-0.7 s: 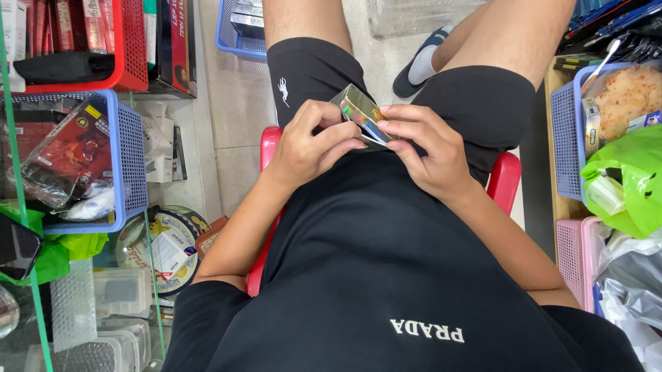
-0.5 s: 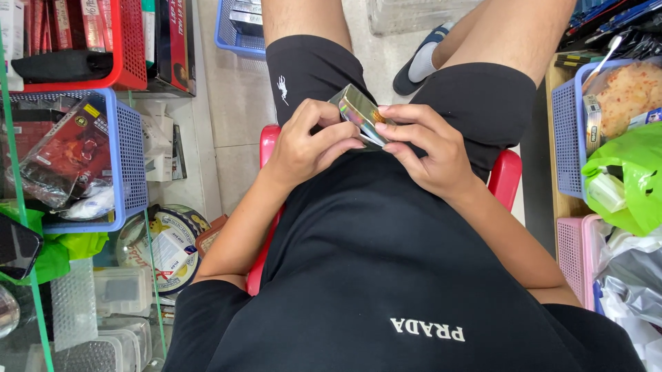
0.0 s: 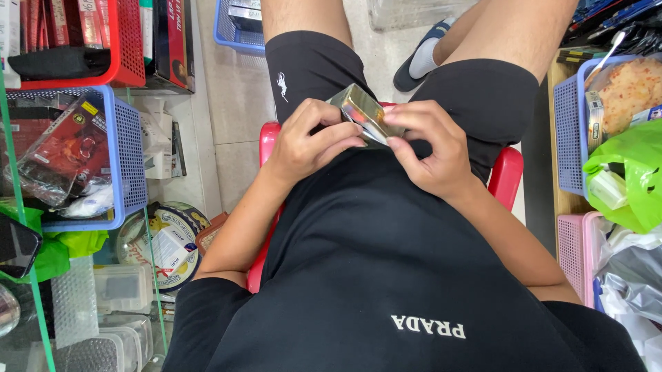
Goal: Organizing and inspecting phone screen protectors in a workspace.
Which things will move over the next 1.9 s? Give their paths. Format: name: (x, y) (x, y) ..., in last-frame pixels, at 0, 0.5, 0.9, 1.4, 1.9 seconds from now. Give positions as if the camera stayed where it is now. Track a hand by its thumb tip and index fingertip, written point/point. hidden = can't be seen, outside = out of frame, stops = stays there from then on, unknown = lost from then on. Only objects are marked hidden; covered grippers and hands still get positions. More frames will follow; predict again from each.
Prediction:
small holographic cardboard box: (364, 114) (364, 121) (365, 115) (365, 120) (365, 129)
left hand: (362, 148)/(357, 127) (362, 153)/(359, 138) (367, 156)/(367, 138) (366, 162)/(368, 146) (351, 163)/(354, 150)
right hand: (387, 139)/(388, 121) (415, 122)/(395, 114) (379, 141)/(392, 111) (379, 142)/(393, 120) (375, 146)/(388, 128)

